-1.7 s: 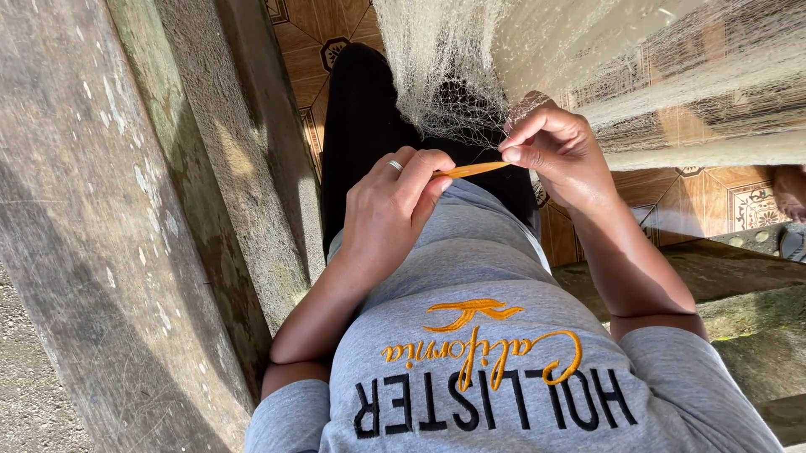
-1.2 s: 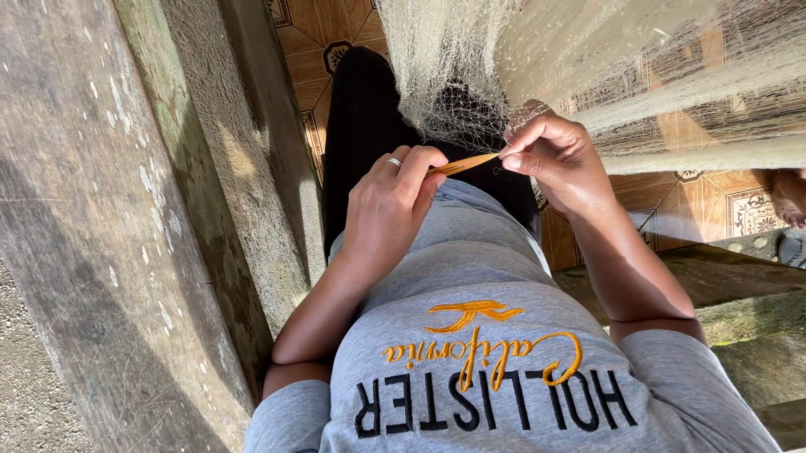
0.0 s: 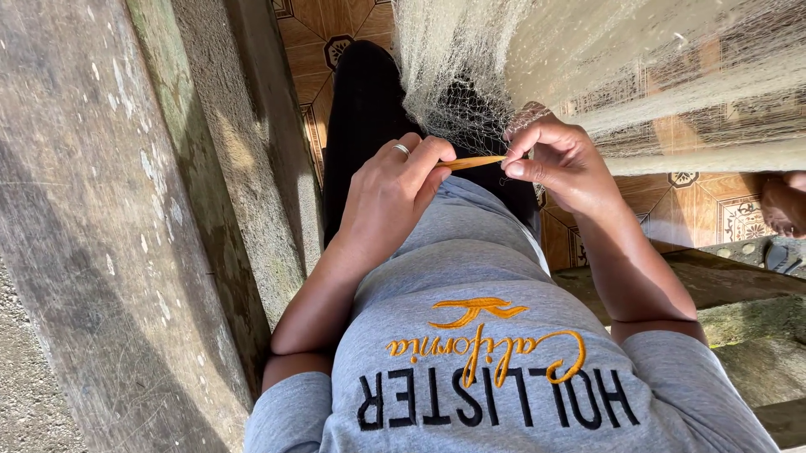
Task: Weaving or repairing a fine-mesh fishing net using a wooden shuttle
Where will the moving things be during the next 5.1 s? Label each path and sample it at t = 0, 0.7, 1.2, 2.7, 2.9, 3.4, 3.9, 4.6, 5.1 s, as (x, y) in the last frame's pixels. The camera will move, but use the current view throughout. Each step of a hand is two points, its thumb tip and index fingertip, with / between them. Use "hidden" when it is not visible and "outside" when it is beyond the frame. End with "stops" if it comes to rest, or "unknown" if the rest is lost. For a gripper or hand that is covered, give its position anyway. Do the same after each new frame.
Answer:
orange wooden netting shuttle: (461, 164) (468, 165) (450, 155) (467, 128) (473, 126) (483, 119) (466, 129) (431, 136) (440, 133)
white fine-mesh fishing net: (506, 70) (513, 66) (509, 66) (507, 65) (509, 66) (509, 64) (507, 64) (498, 64) (499, 50)
left hand: (445, 167)/(449, 159) (461, 167)/(462, 158) (483, 182)/(468, 159) (497, 145)/(498, 141) (498, 142)/(499, 134) (495, 136)/(491, 142) (483, 142)/(479, 150) (462, 157)/(462, 154) (465, 154)/(468, 149)
right hand: (501, 168)/(503, 163) (502, 173)/(503, 168) (501, 168)/(503, 157) (501, 159)/(510, 145) (506, 149)/(509, 140) (523, 121)/(520, 120) (543, 106)/(551, 94) (474, 150)/(467, 117) (500, 133)/(506, 130)

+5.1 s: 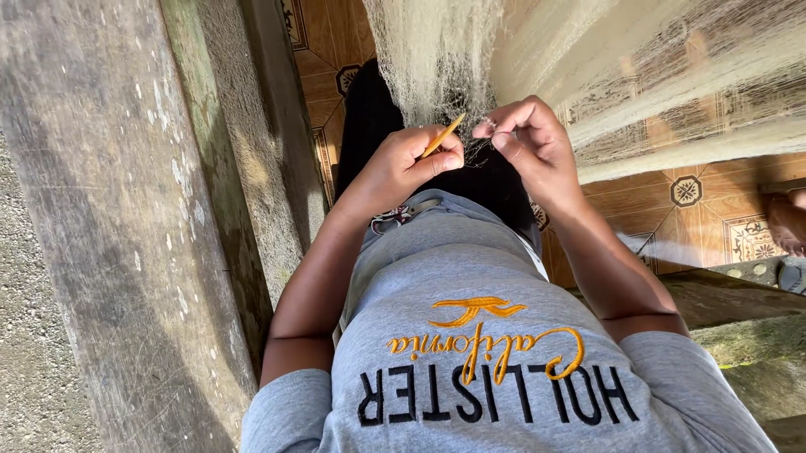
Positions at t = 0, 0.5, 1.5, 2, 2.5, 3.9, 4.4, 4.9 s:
orange wooden netting shuttle: (438, 141) (455, 137) (474, 128) (471, 126) (456, 134) (436, 152) (458, 158) (506, 159)
white fine-mesh fishing net: (489, 68) (491, 61) (484, 66) (489, 66) (495, 73) (500, 81) (500, 79) (505, 62)
left hand: (461, 159)/(464, 155) (468, 155)/(465, 150) (470, 142)/(467, 128) (475, 141)/(470, 128) (472, 156)/(465, 114) (417, 159)/(429, 150) (449, 163)/(442, 149) (498, 174)/(512, 137)
right hand: (493, 141)/(498, 138) (503, 132)/(478, 144) (483, 151)/(487, 136) (475, 147)/(484, 138) (486, 141)/(488, 135) (487, 148)/(486, 144) (476, 161)/(481, 150) (483, 172)/(485, 156)

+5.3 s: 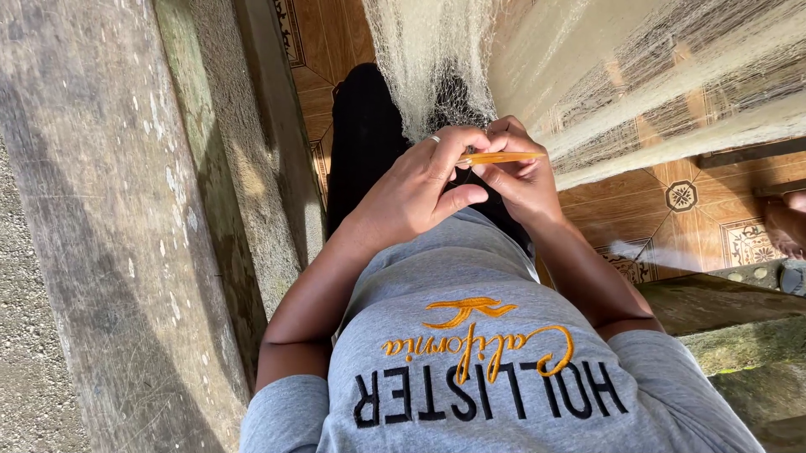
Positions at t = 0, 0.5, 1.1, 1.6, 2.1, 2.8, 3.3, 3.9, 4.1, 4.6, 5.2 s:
orange wooden netting shuttle: (491, 157) (488, 163) (468, 193) (402, 206) (415, 165) (436, 240) (423, 243) (433, 204) (410, 192) (430, 204) (439, 197)
white fine-mesh fishing net: (491, 73) (494, 75) (489, 82) (485, 89) (487, 92) (485, 99) stops
left hand: (486, 193)/(488, 140) (488, 177)/(493, 145) (457, 188)/(470, 179) (384, 209)/(399, 195) (406, 176)/(408, 158) (426, 240)/(426, 237) (416, 246)/(415, 233) (418, 212)/(420, 205) (395, 202)/(396, 194) (414, 211)/(416, 205) (427, 206)/(429, 201)
right hand: (470, 166)/(482, 160) (469, 178)/(478, 168) (465, 170)/(470, 165) (464, 165)/(466, 161) (470, 164)/(470, 162) (459, 169)/(465, 165) (475, 175)/(478, 173) (479, 181)/(481, 177) (476, 176)/(478, 174) (476, 177)/(476, 175) (481, 178)/(483, 175)

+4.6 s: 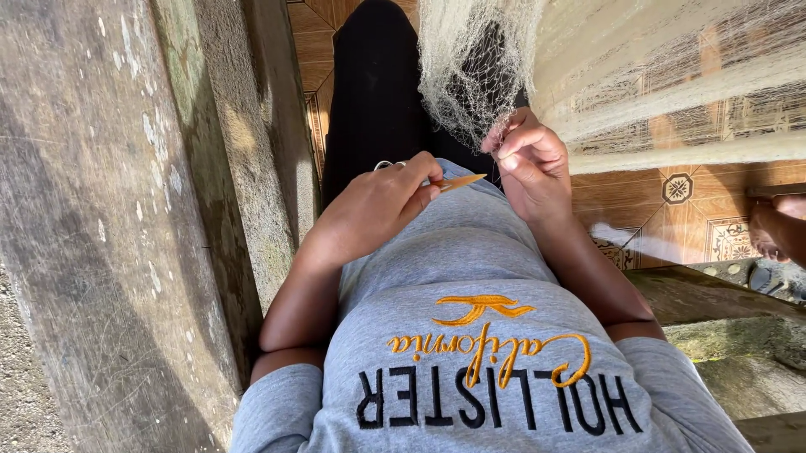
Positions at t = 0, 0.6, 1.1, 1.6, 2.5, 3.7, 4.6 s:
orange wooden netting shuttle: (452, 184) (463, 177) (467, 176) (489, 175) (395, 167) (420, 146) (445, 167)
white fine-mesh fishing net: (524, 68) (524, 67) (527, 67) (532, 64) (524, 82) stops
left hand: (433, 191)/(436, 183) (448, 186)/(450, 181) (454, 186)/(459, 172) (478, 183)/(485, 156) (422, 189)/(433, 166) (449, 148)/(465, 143) (475, 168)/(475, 160)
right hand: (505, 159)/(504, 156) (509, 160)/(511, 156) (495, 164)/(497, 160) (475, 171)/(480, 162) (492, 149)/(493, 149) (489, 147)/(492, 146) (501, 143)/(508, 141)

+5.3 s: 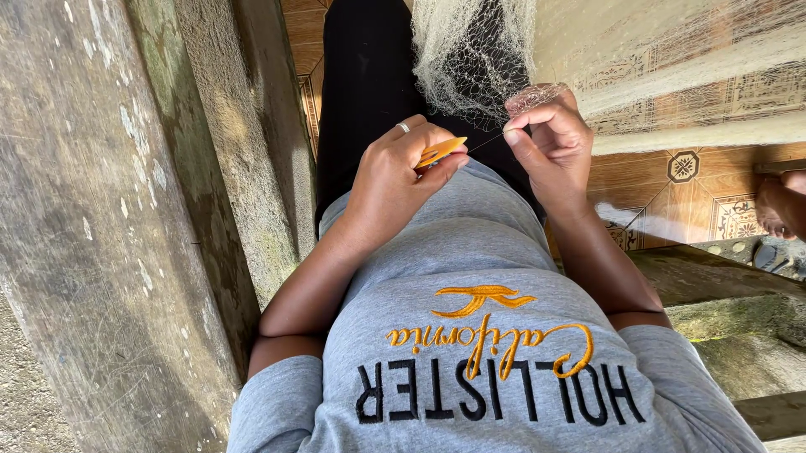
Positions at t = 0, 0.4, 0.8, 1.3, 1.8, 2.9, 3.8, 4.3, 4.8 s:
orange wooden netting shuttle: (433, 154) (423, 141) (425, 139) (339, 102) (460, 154) (478, 153) (488, 220) (467, 195) (471, 233)
white fine-mesh fishing net: (526, 58) (527, 59) (528, 58) (530, 63) (533, 59) (538, 45) (537, 45) (532, 42) (538, 39)
left hand: (464, 155)/(461, 148) (453, 139)/(446, 135) (441, 134)/(442, 129) (371, 101)/(374, 82) (442, 155)/(449, 147) (463, 152)/(465, 150) (474, 234)/(498, 233) (446, 206)/(464, 191) (455, 235)/(470, 214)
right hand: (508, 128)/(517, 126) (498, 132)/(506, 130) (495, 135)/(503, 135) (511, 136)/(517, 133) (508, 140)/(506, 147) (494, 149)/(500, 150) (506, 127)/(505, 128) (525, 129)/(527, 130) (528, 131)/(530, 132)

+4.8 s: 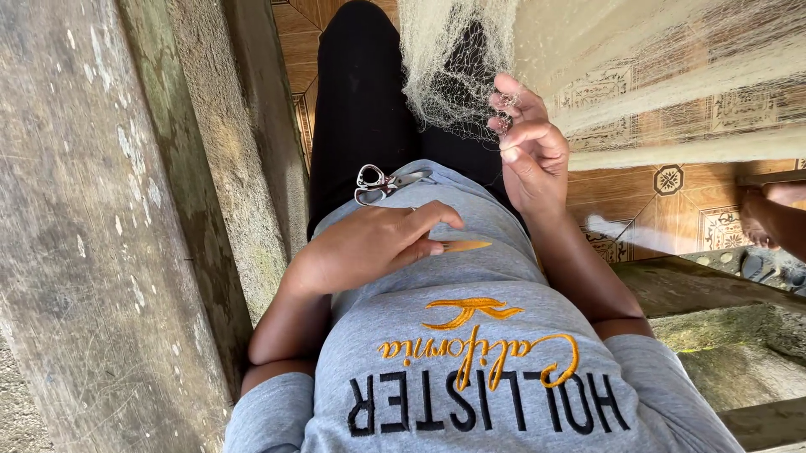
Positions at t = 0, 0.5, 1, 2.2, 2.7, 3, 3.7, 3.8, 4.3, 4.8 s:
orange wooden netting shuttle: (453, 245) (450, 168) (463, 174) (418, 163) (410, 209) (394, 155) (406, 156) (408, 157) (417, 150) (427, 177)
left hand: (438, 248)/(453, 228) (436, 179)/(435, 172) (457, 181)/(458, 161) (450, 189)/(442, 136) (456, 213)/(464, 228) (429, 150)/(453, 153) (440, 156)/(433, 158) (443, 159)/(428, 161) (435, 148)/(416, 162) (449, 173)/(423, 189)
right hand: (506, 148)/(508, 149) (492, 156)/(493, 157) (482, 164)/(487, 161) (482, 152)/(481, 153) (481, 147)/(482, 149) (481, 148)/(483, 150) (479, 146)/(480, 148) (479, 145)/(480, 147) (470, 148)/(463, 149) (472, 145)/(469, 147)

